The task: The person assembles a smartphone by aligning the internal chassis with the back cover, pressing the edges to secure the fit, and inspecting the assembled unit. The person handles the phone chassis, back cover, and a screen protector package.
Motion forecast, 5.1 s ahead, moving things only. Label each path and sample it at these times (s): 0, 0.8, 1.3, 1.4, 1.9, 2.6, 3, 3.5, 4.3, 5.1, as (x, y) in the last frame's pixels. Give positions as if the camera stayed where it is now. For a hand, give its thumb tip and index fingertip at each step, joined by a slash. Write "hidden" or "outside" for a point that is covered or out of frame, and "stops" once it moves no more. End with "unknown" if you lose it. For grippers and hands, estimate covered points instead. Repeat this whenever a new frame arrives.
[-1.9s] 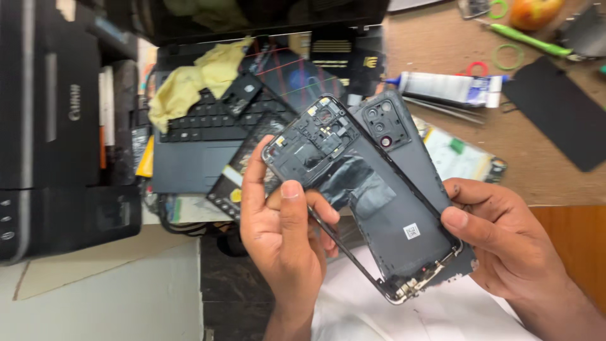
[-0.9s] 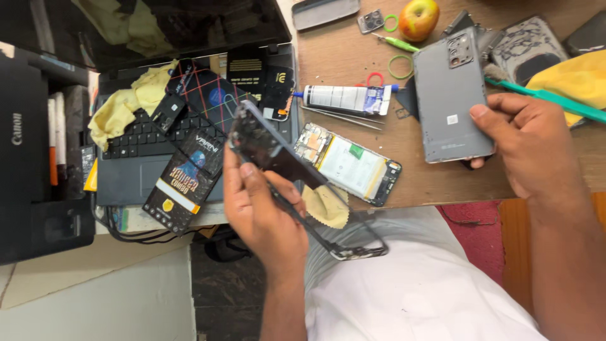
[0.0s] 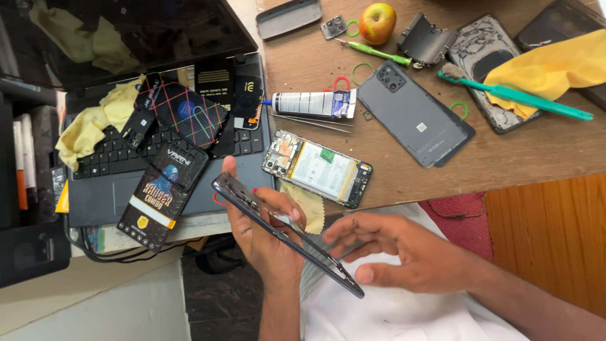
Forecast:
black hollow phone frame: (287, 235) (271, 244) (275, 242) (290, 240) (316, 191) (357, 149) (332, 161) (327, 167) (325, 164) (327, 183)
phone chassis with screen and battery: (317, 169) (317, 169) (317, 169) (317, 169) (317, 169) (324, 169) (320, 168) (316, 170) (315, 166) (314, 187)
left hand: (257, 198)/(228, 161) (242, 212)/(218, 173) (249, 207)/(224, 171) (265, 204)/(237, 170) (279, 183)/(273, 156) (298, 152)/(293, 129) (273, 141)/(278, 123) (280, 160)/(275, 148) (284, 146)/(298, 141) (275, 161)/(293, 160)
right hand: (358, 279)/(329, 242) (367, 210)/(381, 165) (366, 209)/(369, 174) (373, 234)/(346, 191) (353, 244)/(349, 183) (378, 195)/(394, 140) (352, 201)/(364, 148) (343, 208)/(360, 144) (358, 202)/(357, 138) (362, 148)/(358, 146)

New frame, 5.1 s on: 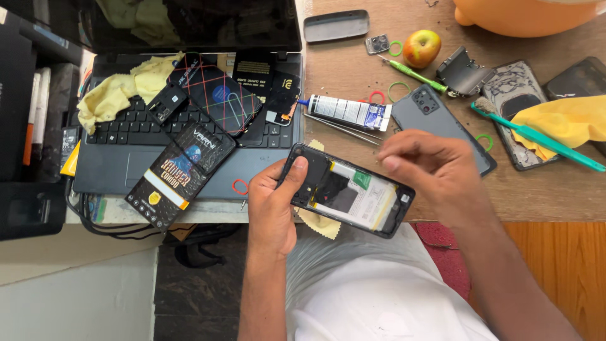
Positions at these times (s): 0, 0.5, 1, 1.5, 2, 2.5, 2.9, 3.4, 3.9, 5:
black hollow phone frame: (347, 190) (336, 191) (345, 232) (375, 246) (373, 260) (380, 267) (374, 279) (396, 292) (405, 288) (403, 267)
phone chassis with screen and battery: (347, 190) (340, 191) (353, 221) (374, 237) (373, 250) (381, 258) (382, 270) (406, 281) (415, 272) (412, 247)
left hand: (300, 161)/(316, 163) (278, 178)/(291, 175) (270, 248)/(287, 221) (309, 269)/(315, 239) (330, 306)/(322, 263) (325, 326)/(332, 276) (309, 334)/(326, 285) outside/(342, 300) (399, 336)/(375, 283) (358, 302)/(375, 263)
right hand: (387, 163)/(383, 160) (414, 197)/(403, 181) (430, 234)/(435, 213) (447, 243)/(448, 224) (454, 241)/(452, 226) (457, 244)/(455, 227) (457, 268)/(453, 246) (433, 305)/(433, 277) (429, 297)/(435, 270) (419, 270)/(422, 245)

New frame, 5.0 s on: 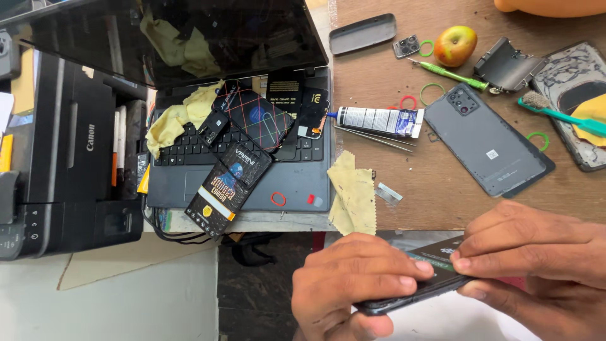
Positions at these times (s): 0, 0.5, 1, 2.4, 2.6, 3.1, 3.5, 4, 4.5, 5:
black hollow phone frame: (437, 282) (443, 294) (435, 287) (405, 237) (398, 212) (379, 220) (386, 215) (400, 208) (403, 227) (402, 227)
phone chassis with screen and battery: (439, 266) (444, 276) (436, 279) (407, 232) (401, 206) (382, 209) (389, 207) (400, 203) (403, 226) (400, 237)
left hand: (381, 320)/(405, 279) outside/(410, 303) (390, 330)/(403, 292) (370, 243)/(368, 212) (357, 228)/(346, 200) (315, 249)/(297, 217) (348, 234)/(323, 210) (377, 217)/(353, 196) (381, 253)/(373, 222) (375, 241)/(370, 217)
right hand: (462, 284)/(463, 258) (467, 298)/(468, 268) (460, 289)/(459, 265) (396, 197)/(378, 207) (433, 169)/(403, 173) (501, 232)/(510, 198) (474, 222)/(493, 199) (449, 201)/(453, 174) (446, 228)/(454, 191) (433, 232)/(435, 208)

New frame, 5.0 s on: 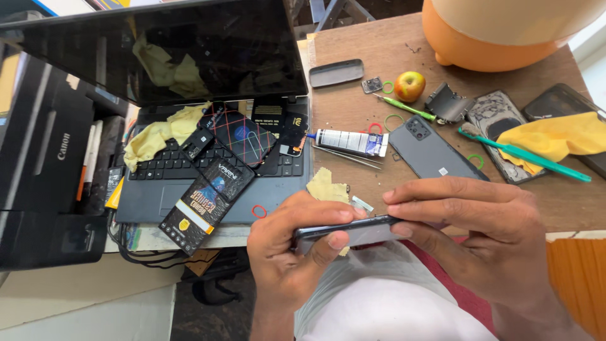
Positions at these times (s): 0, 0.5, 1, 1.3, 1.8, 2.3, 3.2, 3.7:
black hollow phone frame: (374, 225) (376, 243) (371, 226) (372, 227) (362, 235) (349, 217) (353, 216) (370, 243)
phone chassis with screen and battery: (373, 234) (377, 248) (372, 240) (371, 241) (363, 244) (347, 228) (355, 224) (370, 231)
left hand: (352, 237)/(347, 217) (374, 256)/(372, 234) (346, 232)/(337, 214) (329, 239)/(340, 213) (312, 242)/(326, 225) (265, 215)/(287, 194) (342, 241)/(344, 214) (325, 276)/(308, 227)
right hand: (399, 231)/(400, 208) (395, 246)/(397, 228) (397, 232)/(402, 211) (407, 227)/(409, 206) (393, 252)/(390, 213) (401, 231)/(388, 209) (443, 253)/(425, 208) (454, 247)/(453, 213)

